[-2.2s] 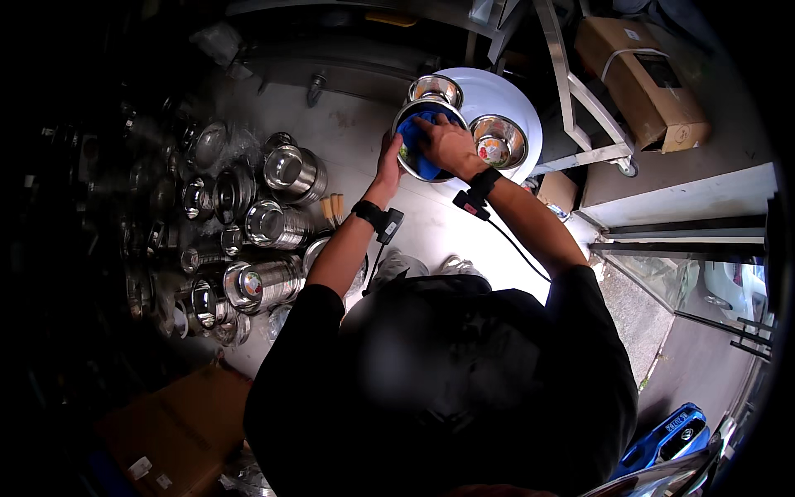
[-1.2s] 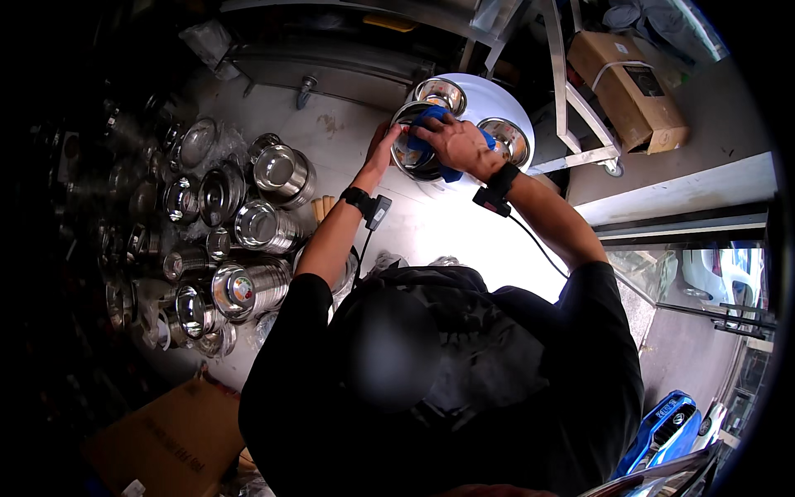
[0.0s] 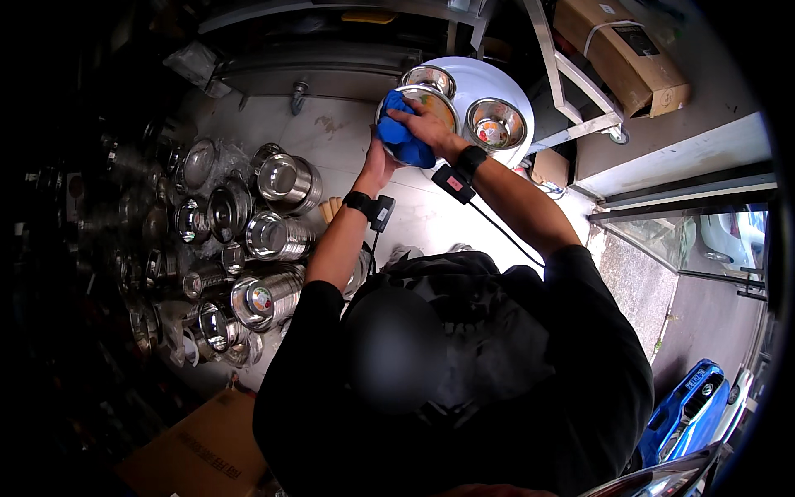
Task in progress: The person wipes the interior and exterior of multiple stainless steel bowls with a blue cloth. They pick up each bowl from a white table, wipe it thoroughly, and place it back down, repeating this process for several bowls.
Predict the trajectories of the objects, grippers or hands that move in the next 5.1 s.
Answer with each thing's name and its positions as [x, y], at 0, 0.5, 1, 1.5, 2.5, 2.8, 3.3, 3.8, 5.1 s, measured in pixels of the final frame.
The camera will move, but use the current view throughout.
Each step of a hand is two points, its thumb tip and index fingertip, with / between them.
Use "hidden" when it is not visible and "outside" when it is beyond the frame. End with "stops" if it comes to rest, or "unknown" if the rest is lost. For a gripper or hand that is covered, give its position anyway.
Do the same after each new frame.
blue cloth: [402, 134] [402, 163] [452, 148] [431, 118] [457, 150] [469, 157] [455, 146] [429, 136] [440, 140]
stainless steel bowl: [417, 124] [412, 128] [418, 144] [428, 145] [405, 127] [420, 132] [410, 148] [419, 157] [403, 116]
left hand: [373, 121]/[396, 122] [372, 134]/[393, 128] [401, 141]/[389, 120] [399, 130]/[414, 140] [376, 138]/[398, 132] [397, 165]/[369, 130] [406, 156]/[393, 156] [414, 138]/[403, 154] [364, 117]/[382, 109]
right hand: [390, 114]/[407, 101] [399, 168]/[385, 134] [434, 167]/[428, 153] [444, 145]/[418, 138] [441, 130]/[448, 118] [452, 137]/[454, 127] [455, 123]/[452, 124] [431, 137]/[434, 119] [440, 145]/[454, 125]

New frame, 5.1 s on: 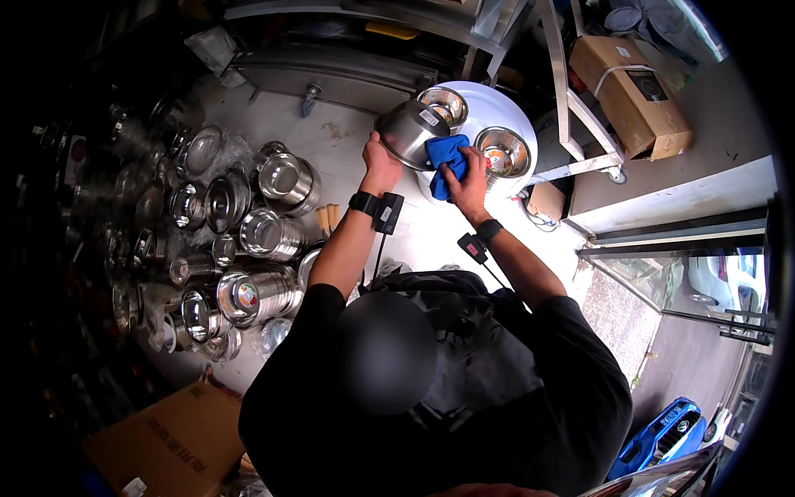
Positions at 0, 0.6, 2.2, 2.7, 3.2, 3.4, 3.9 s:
blue cloth: [446, 162] [461, 183] [547, 179] [543, 144] [540, 151] [543, 151] [499, 118]
stainless steel bowl: [412, 134] [422, 166] [496, 132] [501, 148] stops
left hand: [375, 130]/[393, 124] [396, 140]/[404, 149] [494, 155]/[499, 148] [498, 185]/[497, 175] [499, 198]/[494, 184] [502, 185]/[498, 171] [425, 117]/[411, 118]
right hand: [445, 167]/[461, 148] [467, 160]/[462, 159] [545, 154]/[543, 154] [524, 152]/[529, 148] [523, 159]/[526, 154] [528, 151]/[533, 148] [479, 105]/[488, 106]

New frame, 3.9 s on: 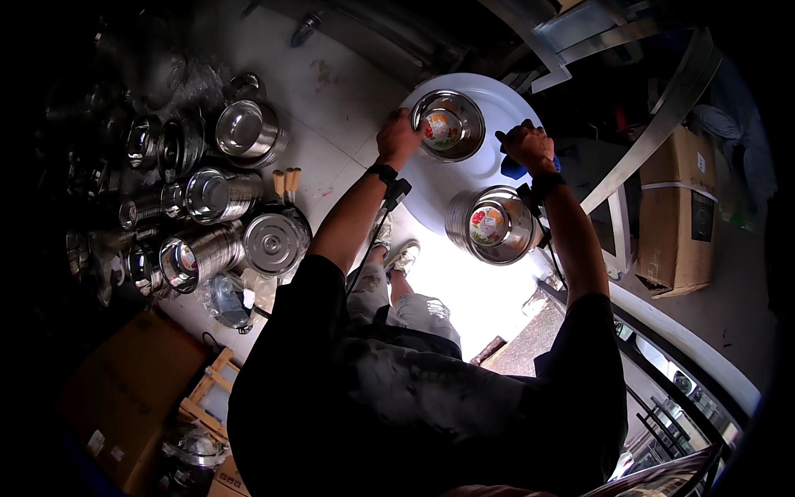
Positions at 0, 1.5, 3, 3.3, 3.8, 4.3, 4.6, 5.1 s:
blue cloth: [519, 162] [512, 266] [407, 232] [398, 248] [385, 261] [434, 236] [438, 239] [429, 241]
stainless steel bowl: [446, 125] [433, 210] [415, 238] [425, 232] [408, 239] [400, 245] [397, 245] [378, 200]
left hand: [424, 124]/[406, 116] [401, 198]/[404, 179] [387, 224]/[398, 198] [372, 210]/[404, 205] [380, 229]/[389, 199] [379, 226]/[383, 198] [382, 235]/[382, 198] [326, 194]/[365, 186]
right hand: [501, 136]/[513, 138] [513, 251]/[527, 228] [418, 213]/[407, 202] [393, 239]/[409, 205] [377, 274]/[370, 252] [401, 250]/[405, 227] [399, 256]/[405, 241] [443, 230]/[448, 213]

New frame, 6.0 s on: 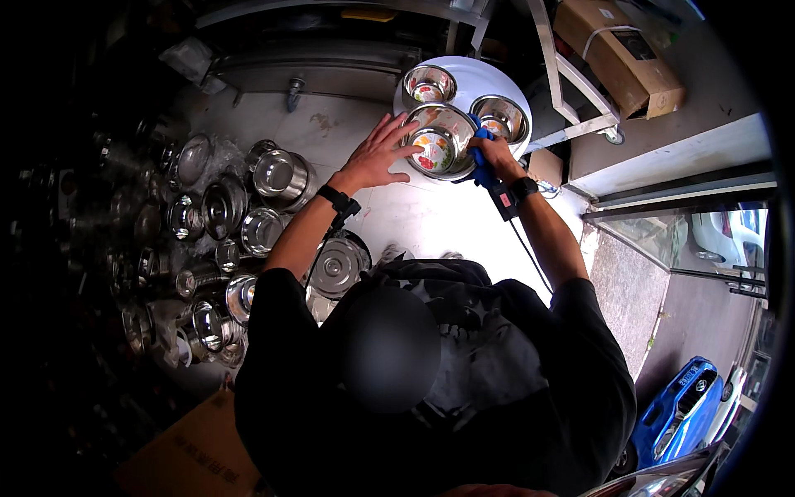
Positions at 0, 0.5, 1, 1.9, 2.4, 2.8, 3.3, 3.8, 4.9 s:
blue cloth: [482, 159] [460, 126] [459, 138] [445, 123] [479, 132] [470, 142] [467, 167] [462, 167] [547, 110]
stainless steel bowl: [441, 142] [422, 145] [433, 163] [423, 111] [423, 137] [430, 147] [419, 146] [424, 149] [500, 115]
left hand: [407, 173]/[415, 146] [405, 133]/[409, 139] [424, 143]/[418, 160] [398, 112]/[417, 106] [382, 123]/[401, 126] [406, 125]/[416, 136] [382, 133]/[399, 132] [389, 129]/[400, 134] [494, 143]/[500, 141]
right hand: [469, 142]/[472, 144] [449, 138]/[462, 116] [450, 137]/[457, 122] [441, 152]/[439, 132] [474, 141]/[482, 123] [462, 138]/[478, 122] [465, 152]/[472, 143] [466, 143]/[464, 145] [526, 112]/[532, 110]

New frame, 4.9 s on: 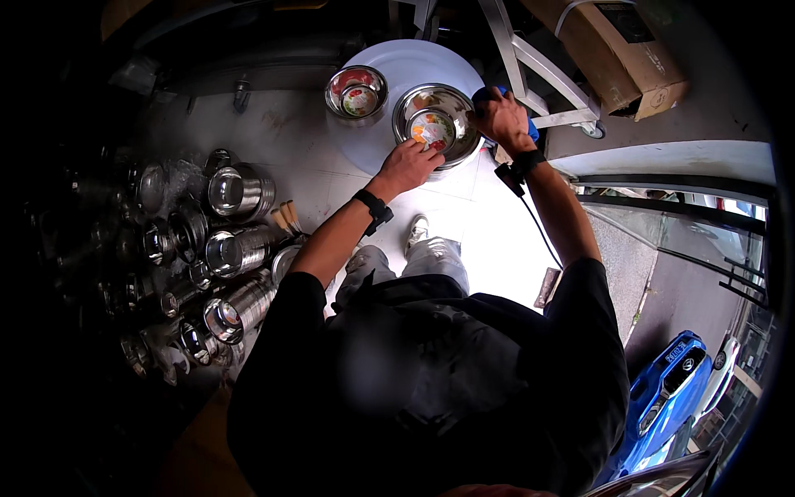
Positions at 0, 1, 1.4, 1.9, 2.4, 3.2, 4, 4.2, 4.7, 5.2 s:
blue cloth: [499, 112] [506, 118] [468, 87] [418, 87] [419, 89] [414, 87] [432, 148] [423, 168] [397, 200] [369, 216]
stainless steel bowl: [355, 93] [355, 93] [355, 93] [364, 95] [365, 95] [361, 92] [348, 132] [361, 167] [397, 202] [362, 214]
left hand: [428, 164]/[434, 161] [445, 177]/[438, 168] [417, 151]/[414, 141] [346, 104]/[335, 111] [347, 108]/[343, 114] [339, 100]/[333, 106] [311, 140]/[326, 130] [327, 169]/[332, 157] [357, 195]/[362, 172] [339, 205]/[336, 174]
right hand: [470, 118]/[481, 112] [482, 114]/[497, 110] [453, 78]/[458, 73] [391, 86]/[408, 77] [395, 88]/[405, 82] [393, 87]/[407, 80] [407, 121]/[420, 117] [419, 146]/[420, 132] [365, 195]/[365, 177] [356, 230]/[357, 214]

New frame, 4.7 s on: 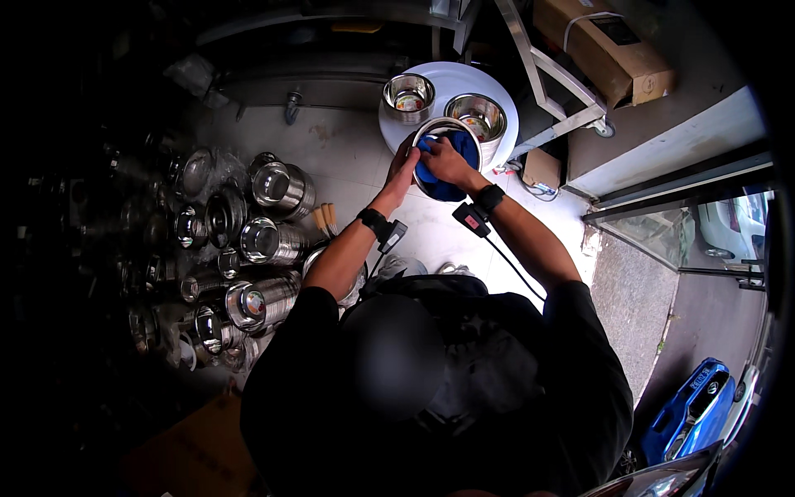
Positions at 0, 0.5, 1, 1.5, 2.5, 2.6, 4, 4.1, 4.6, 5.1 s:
blue cloth: [443, 168] [418, 180] [438, 132] [444, 154] [406, 177] [408, 179] [446, 161] [440, 157] [461, 166] [442, 139]
stainless steel bowl: [446, 158] [421, 164] [421, 155] [424, 153] [422, 148] [422, 149] [384, 139] [392, 138] [420, 148] [407, 153]
left hand: [413, 146]/[416, 137] [397, 154]/[395, 136] [394, 142]/[394, 133] [400, 148]/[393, 130] [384, 138]/[406, 140] [385, 139]/[405, 139] [353, 143]/[358, 138] [356, 143]/[371, 137] [390, 182]/[375, 140] [396, 150]/[394, 156]
right hand: [417, 158]/[416, 149] [406, 190]/[407, 180] [427, 159]/[421, 145] [421, 175]/[418, 165] [389, 177]/[391, 162] [390, 181]/[390, 164] [443, 156]/[440, 144] [442, 143]/[442, 134] [448, 152]/[453, 146] [430, 137]/[455, 120]

